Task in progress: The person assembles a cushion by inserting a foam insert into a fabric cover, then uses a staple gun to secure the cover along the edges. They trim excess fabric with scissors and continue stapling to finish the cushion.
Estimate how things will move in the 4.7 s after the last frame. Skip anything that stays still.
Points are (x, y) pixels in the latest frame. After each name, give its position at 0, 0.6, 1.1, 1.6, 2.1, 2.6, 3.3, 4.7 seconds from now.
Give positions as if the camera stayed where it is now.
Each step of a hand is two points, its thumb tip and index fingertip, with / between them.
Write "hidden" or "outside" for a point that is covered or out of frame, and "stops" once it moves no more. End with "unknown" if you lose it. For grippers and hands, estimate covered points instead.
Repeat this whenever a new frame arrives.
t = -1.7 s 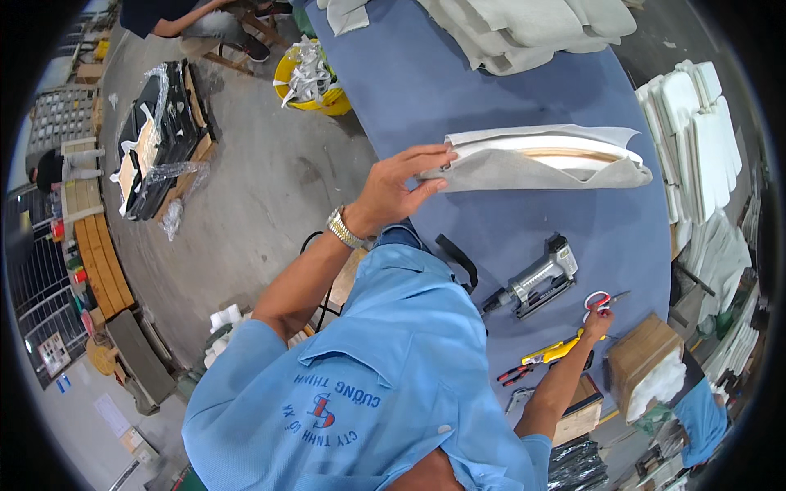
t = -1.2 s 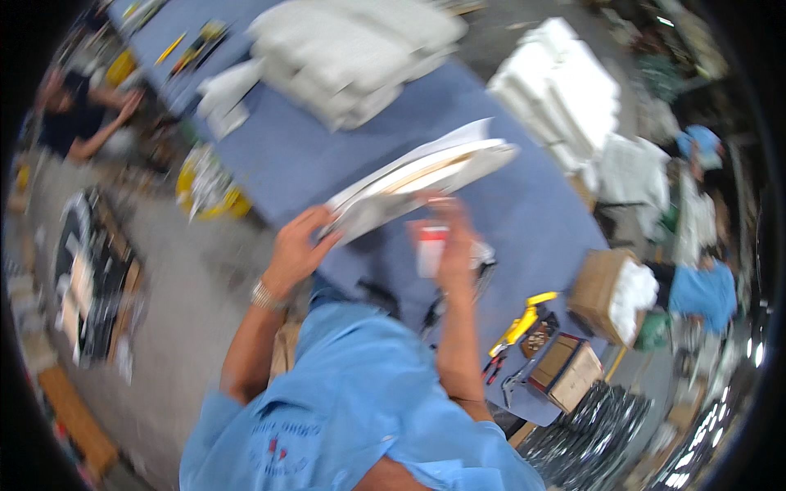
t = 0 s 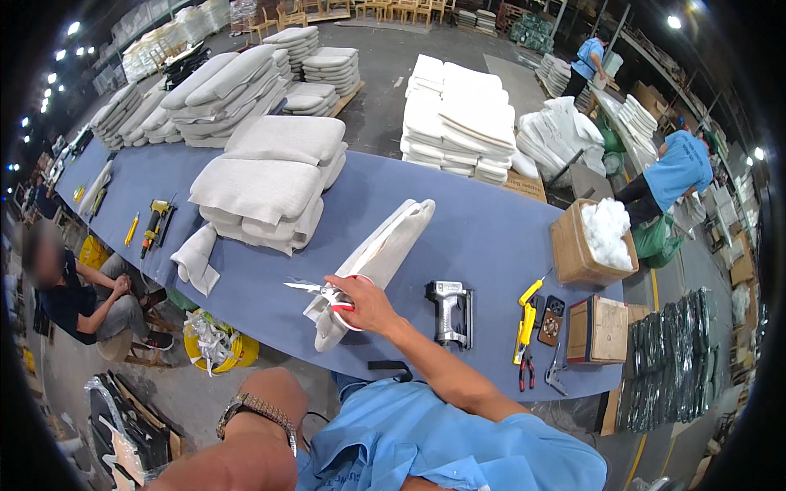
curved cushion with grey fabric cover: (375, 260) (362, 263) (373, 265) (357, 263) (368, 259) (377, 263) (360, 273) (356, 286)
red and white handled scissors: (329, 296) (327, 291) (344, 304) (324, 318) (334, 323) (344, 322) (357, 327) (380, 291)
right hand: (334, 309)/(328, 277) (331, 308)/(320, 275) (344, 306)/(328, 284) (334, 323)/(307, 303) (335, 333)/(330, 311) (342, 334)/(337, 312) (348, 328)/(343, 310) (392, 303)/(376, 281)

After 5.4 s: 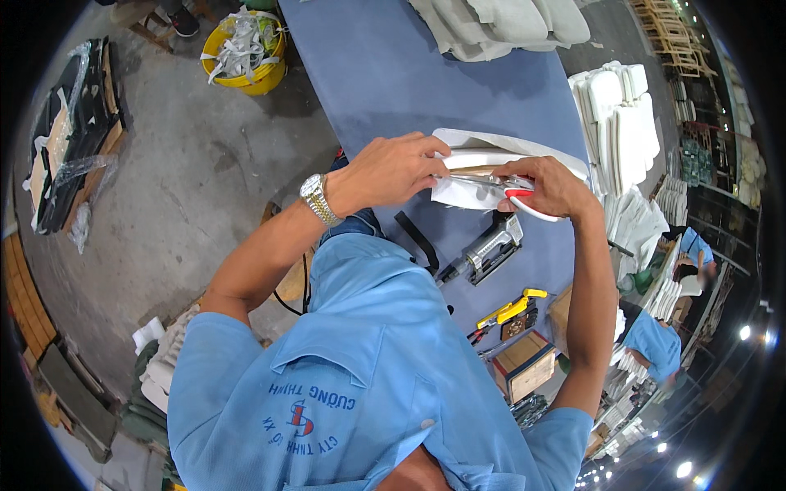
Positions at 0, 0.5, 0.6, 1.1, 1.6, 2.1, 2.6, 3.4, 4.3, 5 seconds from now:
curved cushion with grey fabric cover: (491, 164) (488, 155) (488, 154) (484, 153) (485, 150) (482, 150) (477, 153) (517, 163) (560, 176) (559, 173)
red and white handled scissors: (510, 190) (504, 179) (504, 177) (500, 180) (500, 175) (494, 173) (500, 170) (562, 194) (565, 200) (556, 203)
left hand: (432, 180)/(443, 173) (442, 161)/(435, 156) (442, 162)/(436, 156) (440, 159)/(437, 153) (438, 149)/(436, 144) (442, 149)/(440, 145) (418, 184)/(417, 143) (526, 91)/(580, 91) (563, 143)/(570, 145) (547, 146)/(544, 145)
right hand: (500, 213)/(500, 176) (501, 204)/(499, 167) (500, 201)/(496, 166) (494, 195)/(496, 168) (494, 189)/(498, 164) (494, 191)/(494, 165) (502, 194)/(498, 163) (556, 191)/(532, 186) (566, 203)/(535, 201) (552, 206)/(529, 205)

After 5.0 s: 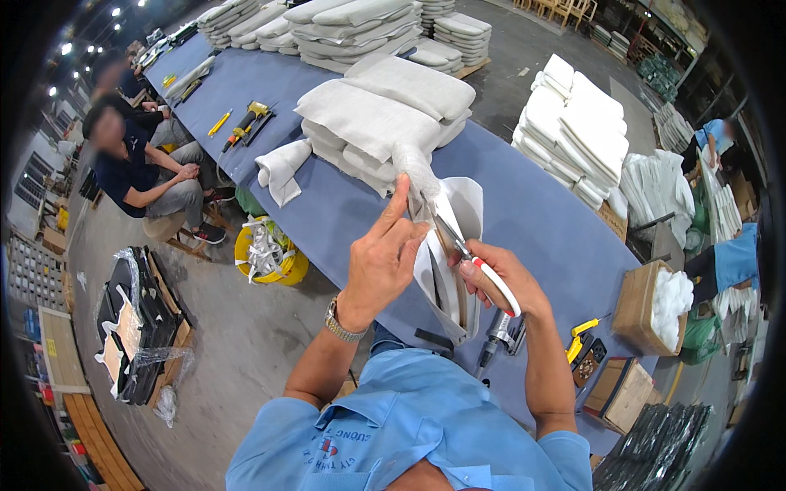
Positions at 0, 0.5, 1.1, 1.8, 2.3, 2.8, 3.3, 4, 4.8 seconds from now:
curved cushion with grey fabric cover: (442, 239) (438, 238) (430, 241) (422, 245) (426, 244) (426, 242) (438, 244) (409, 248) (452, 222)
red and white handled scissors: (469, 257) (468, 261) (461, 270) (453, 277) (459, 281) (458, 282) (469, 286) (530, 271) (542, 275)
left hand: (419, 231)/(418, 232) (417, 241)/(415, 241) (410, 249)/(406, 248) (400, 260)/(397, 261) (408, 272)/(400, 274) (407, 274)/(402, 273) (414, 240)/(426, 205) (331, 238)/(323, 205) (391, 284)/(380, 262)
right hand: (457, 263)/(457, 272) (455, 273)/(458, 276) (450, 283)/(447, 282) (446, 288)/(444, 290) (444, 296)/(451, 293) (449, 295)/(446, 293) (453, 306)/(454, 292) (524, 278)/(532, 268) (514, 166)/(514, 151)

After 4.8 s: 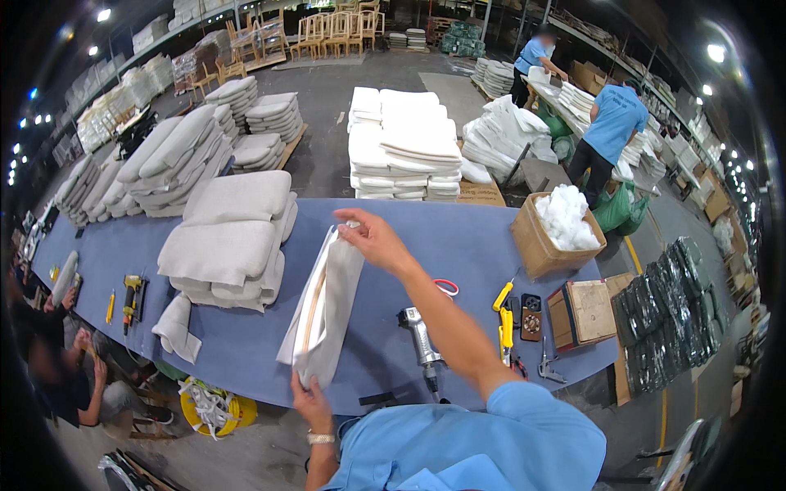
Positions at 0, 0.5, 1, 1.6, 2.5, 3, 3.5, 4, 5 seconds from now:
curved cushion with grey fabric cover: (322, 304) (330, 308) (336, 305) (334, 313) (325, 320) (326, 317) (330, 315) (333, 316) (342, 320)
silver pneumatic staple gun: (420, 336) (420, 336) (420, 336) (420, 336) (420, 336) (420, 336) (420, 336) (420, 336) (436, 332)
left hand: (313, 379)/(294, 367) (324, 386)/(302, 370) (331, 384)/(310, 366) (343, 380)/(317, 363) (343, 381)/(315, 367) (340, 386)/(319, 363) (337, 385)/(315, 370) (340, 374)/(313, 367) (352, 374)/(319, 367)
right hand: (337, 231)/(334, 216) outside (484, 488)/outside (329, 348)/(317, 337) (334, 378)/(334, 360) (332, 360)/(346, 364) (333, 368)/(345, 374) (342, 372)/(348, 376) (437, 347)/(440, 334)

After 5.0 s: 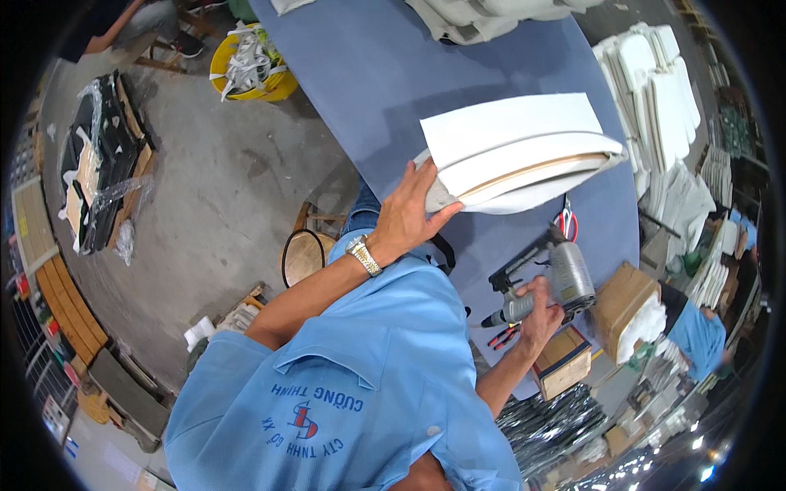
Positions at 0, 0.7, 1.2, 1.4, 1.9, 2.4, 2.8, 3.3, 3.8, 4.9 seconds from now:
curved cushion with grey fabric cover: (518, 160) (523, 159) (524, 158) (527, 156) (527, 152) (523, 152) (523, 150) (522, 154) (524, 152) (568, 167)
silver pneumatic staple gun: (550, 277) (485, 244) (476, 239) (477, 236) (472, 244) (483, 256) (485, 248) (471, 237) (516, 273) (553, 325)
left hand: (457, 208)/(437, 159) (449, 223)/(439, 167) (444, 217)/(441, 160) (442, 210)/(441, 157) (443, 206)/(441, 169) (432, 195)/(440, 162) (430, 193)/(442, 162) (422, 203)/(437, 168) (439, 187)/(441, 148) (550, 38)/(598, 26)
right hand: (530, 280)/(541, 269) (469, 267)/(485, 248) (466, 246)/(474, 239) (464, 240)/(473, 236) (454, 237)/(471, 225) (452, 248)/(464, 239) (454, 241)/(467, 228) (445, 247)/(459, 222) (490, 259)/(508, 248) (539, 228)/(555, 224)

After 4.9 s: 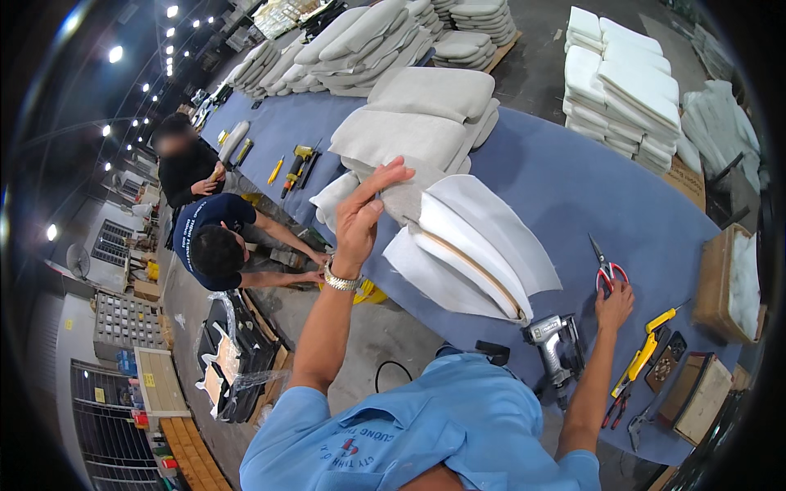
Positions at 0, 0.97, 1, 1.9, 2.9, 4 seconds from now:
curved cushion with grey fabric cover: (461, 245) (481, 239) (481, 238) (469, 244) (472, 248) (489, 254)
red and white handled scissors: (607, 270) (509, 279) (509, 278) (499, 282) (505, 286) (573, 326)
left hand: (380, 207)/(402, 169) (433, 196)/(451, 174) (438, 199)/(451, 174) (435, 226)/(438, 191) (452, 244)/(462, 205) (465, 235)/(471, 174)
right hand: (605, 294)/(616, 279) (494, 302)/(504, 278) (495, 299)/(504, 276) (490, 307)/(496, 282) (486, 311)/(499, 281) (558, 331)/(574, 308)

